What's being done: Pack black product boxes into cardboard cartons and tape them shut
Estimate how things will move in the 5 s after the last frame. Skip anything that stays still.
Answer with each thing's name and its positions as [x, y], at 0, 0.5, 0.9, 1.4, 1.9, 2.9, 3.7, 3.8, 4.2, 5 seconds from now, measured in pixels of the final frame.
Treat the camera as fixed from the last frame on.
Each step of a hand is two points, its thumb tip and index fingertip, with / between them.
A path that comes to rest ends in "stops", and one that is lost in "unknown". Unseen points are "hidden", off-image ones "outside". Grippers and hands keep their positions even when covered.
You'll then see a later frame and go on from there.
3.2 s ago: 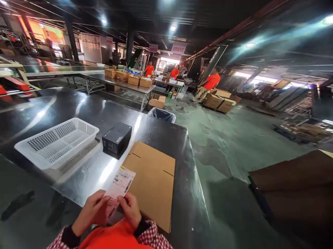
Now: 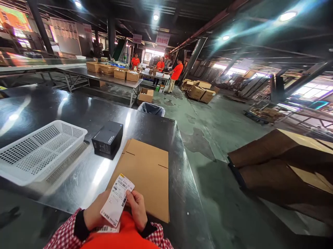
strip of shipping labels: [117, 201] [116, 202] [117, 201] [104, 183] [84, 186] [90, 146] [87, 147] [87, 148] [86, 150] [87, 151]
right hand: [127, 190]/[121, 194] [127, 191]/[122, 192] [131, 191]/[126, 192] [109, 180]/[114, 167] [91, 166]/[93, 161] [94, 132]/[98, 128] [93, 141]/[95, 134] [93, 142]/[95, 135] [93, 143]/[94, 137] [94, 144]/[96, 138]

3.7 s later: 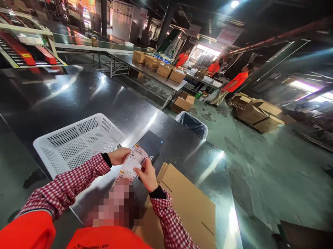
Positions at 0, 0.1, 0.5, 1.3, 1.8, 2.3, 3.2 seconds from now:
left hand: [138, 153]/[139, 155] [138, 152]/[139, 154] [136, 151]/[137, 154] [135, 150]/[136, 152] [133, 148]/[135, 151] [132, 141]/[136, 151] [136, 152]/[137, 152]
right hand: [135, 168]/[138, 158] [134, 167]/[137, 157] [132, 167]/[135, 157] [132, 166]/[135, 157] [132, 165]/[135, 155] [131, 165]/[135, 155] [133, 160]/[146, 148]

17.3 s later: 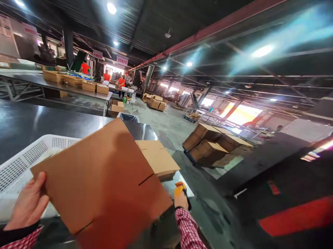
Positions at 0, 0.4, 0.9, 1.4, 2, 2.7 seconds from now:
strip of shipping labels: [44, 159] [44, 159] [58, 166] [30, 146] stops
brown cardboard carton: [104, 187] [139, 161] [125, 158] [106, 154] [108, 158] [109, 160]
white plastic basket: [34, 163] [34, 163] [50, 166] [21, 143] stops
left hand: [48, 169]/[52, 167] [99, 149]/[100, 146] [73, 168]/[76, 166] unknown

